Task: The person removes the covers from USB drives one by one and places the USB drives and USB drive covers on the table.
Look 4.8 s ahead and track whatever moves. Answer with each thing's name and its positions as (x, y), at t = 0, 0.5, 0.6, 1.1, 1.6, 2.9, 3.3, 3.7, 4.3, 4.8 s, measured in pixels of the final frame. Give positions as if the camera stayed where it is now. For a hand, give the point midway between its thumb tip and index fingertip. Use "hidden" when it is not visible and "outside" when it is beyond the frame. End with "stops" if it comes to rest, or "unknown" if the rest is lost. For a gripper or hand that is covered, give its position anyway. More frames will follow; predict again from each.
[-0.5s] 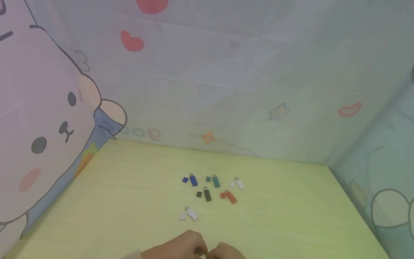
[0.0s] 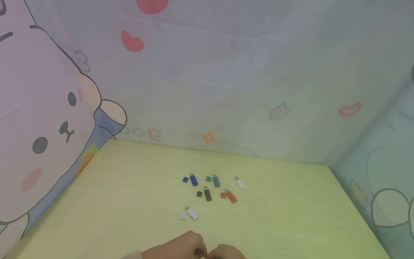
red USB drive: hidden hidden hidden hidden (212, 256) (215, 257) (216, 257) (217, 258) (220, 253) (220, 241)
clear USB drive cover: hidden hidden hidden hidden (204, 254) (207, 255) (208, 256) (209, 256) (209, 251) (209, 238)
left hand: (206, 256) outside outside outside (205, 250) (208, 249) (209, 249) (211, 250) (210, 245) (210, 233)

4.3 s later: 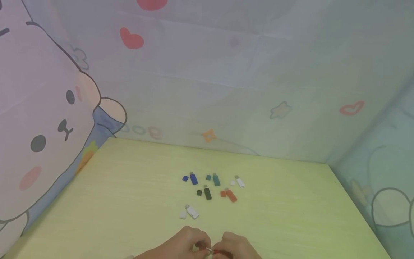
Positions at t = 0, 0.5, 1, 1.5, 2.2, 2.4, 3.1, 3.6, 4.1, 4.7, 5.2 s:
red USB drive: (219, 253) (220, 240) (225, 222) (225, 206) (224, 201) (223, 201) (222, 208) (220, 210) stops
clear USB drive cover: (209, 250) (209, 237) (209, 226) (211, 214) (213, 205) (213, 205) hidden hidden hidden hidden (212, 210)
left hand: (210, 244) (210, 232) (210, 222) (212, 210) (212, 201) (212, 201) (211, 203) (211, 204) stops
right hand: (209, 246) (212, 235) (219, 217) (221, 203) (219, 198) (218, 197) (217, 200) (216, 202) stops

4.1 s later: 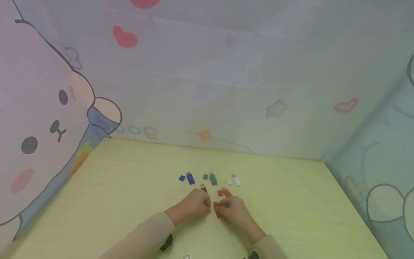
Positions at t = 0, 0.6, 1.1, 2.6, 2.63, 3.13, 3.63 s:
left hand: (208, 204) (207, 205) (207, 206) (201, 206) (200, 207) (198, 218) (193, 234)
right hand: (214, 203) (213, 204) (213, 204) (208, 208) (208, 209) (200, 226) (196, 239)

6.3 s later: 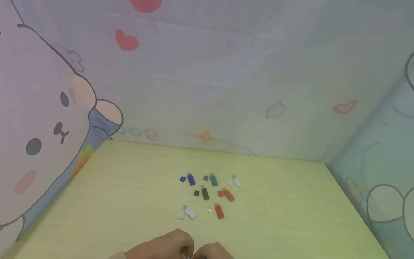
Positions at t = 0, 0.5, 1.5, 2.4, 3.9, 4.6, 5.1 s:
red USB drive: hidden (195, 257) (211, 245) (217, 250) (230, 229) (240, 210) (244, 202)
clear USB drive cover: (189, 255) (189, 254) (200, 242) (208, 249) (211, 231) (222, 214) (230, 203)
left hand: (191, 257) (190, 251) (202, 240) (207, 245) (211, 226) (220, 209) (227, 200)

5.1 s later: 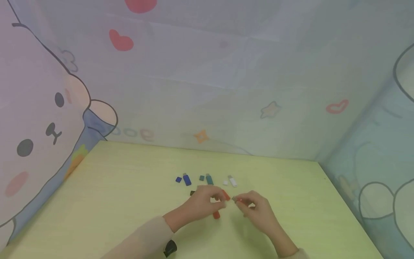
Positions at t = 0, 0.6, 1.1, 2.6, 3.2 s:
red USB drive: (240, 201) (244, 197) (243, 203) (242, 210) (241, 211)
clear USB drive cover: (226, 202) (229, 200) (229, 203) (232, 209) (232, 209)

